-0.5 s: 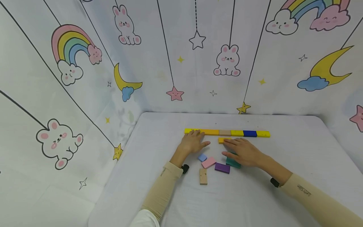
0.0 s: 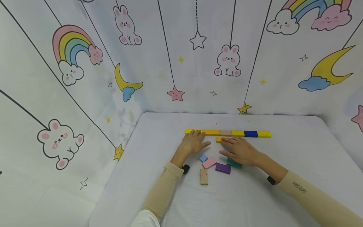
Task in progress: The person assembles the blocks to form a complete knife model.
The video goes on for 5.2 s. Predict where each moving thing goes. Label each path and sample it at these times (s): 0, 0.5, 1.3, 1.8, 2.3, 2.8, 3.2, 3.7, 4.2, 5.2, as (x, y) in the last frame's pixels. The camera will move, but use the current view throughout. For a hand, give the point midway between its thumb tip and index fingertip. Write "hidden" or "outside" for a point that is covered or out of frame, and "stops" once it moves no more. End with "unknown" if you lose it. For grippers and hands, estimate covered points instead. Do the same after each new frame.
right hand: (222, 147) (220, 147) (218, 146) (217, 145) (216, 145) (218, 145) (226, 150) (231, 158) (234, 164) (231, 165)

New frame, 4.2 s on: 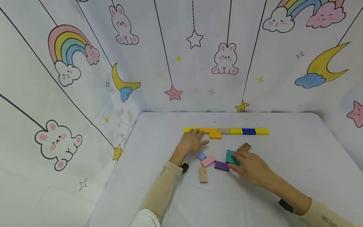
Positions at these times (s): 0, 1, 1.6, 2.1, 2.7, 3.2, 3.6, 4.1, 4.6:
teal rectangular block: (233, 154) (231, 152) (229, 149) (229, 146) (229, 144) (229, 143) (229, 141) stops
right hand: (232, 161) (230, 163) (228, 159) (229, 157) (229, 154) (229, 152) (228, 150) (228, 148) (227, 147)

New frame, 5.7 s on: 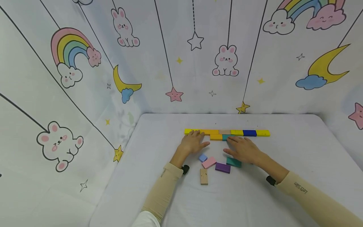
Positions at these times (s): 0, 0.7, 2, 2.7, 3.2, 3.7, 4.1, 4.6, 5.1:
dark brown wooden block: hidden hidden (245, 150) (245, 149) (244, 147) (244, 146) (244, 145) (243, 143) (242, 140)
right hand: (227, 146) (228, 145) (244, 159) (243, 159) (244, 158) (244, 156) (243, 155) (242, 152) (241, 150)

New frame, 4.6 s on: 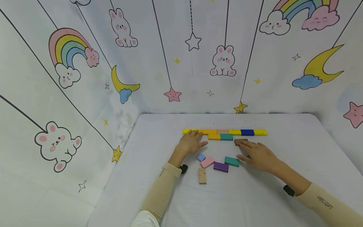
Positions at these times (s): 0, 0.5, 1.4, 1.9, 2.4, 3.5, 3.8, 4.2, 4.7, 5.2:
right hand: (240, 151) (239, 149) (238, 146) (237, 145) (237, 146) (246, 154) (250, 162) (251, 164) (250, 161) (250, 157)

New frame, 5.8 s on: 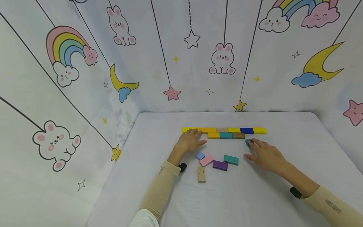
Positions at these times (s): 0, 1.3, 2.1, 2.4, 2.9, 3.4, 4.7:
small teal-blue block: (249, 143) (248, 135) stops
yellow rectangular block: (260, 131) (260, 131) (260, 131) (260, 130) (262, 131) (264, 136) (254, 147)
right hand: (249, 150) (247, 143) (250, 141) (254, 139) (257, 140) (259, 145) (250, 157)

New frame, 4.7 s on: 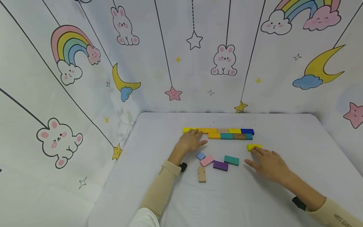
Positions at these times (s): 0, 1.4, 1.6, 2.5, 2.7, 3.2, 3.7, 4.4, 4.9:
yellow rectangular block: (255, 148) (240, 148) (237, 148) (230, 147) (228, 146) (223, 145) (218, 142) (214, 140) (214, 140)
right hand: (250, 158) (236, 158) (233, 158) (226, 157) (224, 156) (219, 154) (215, 150) (211, 147) (211, 148)

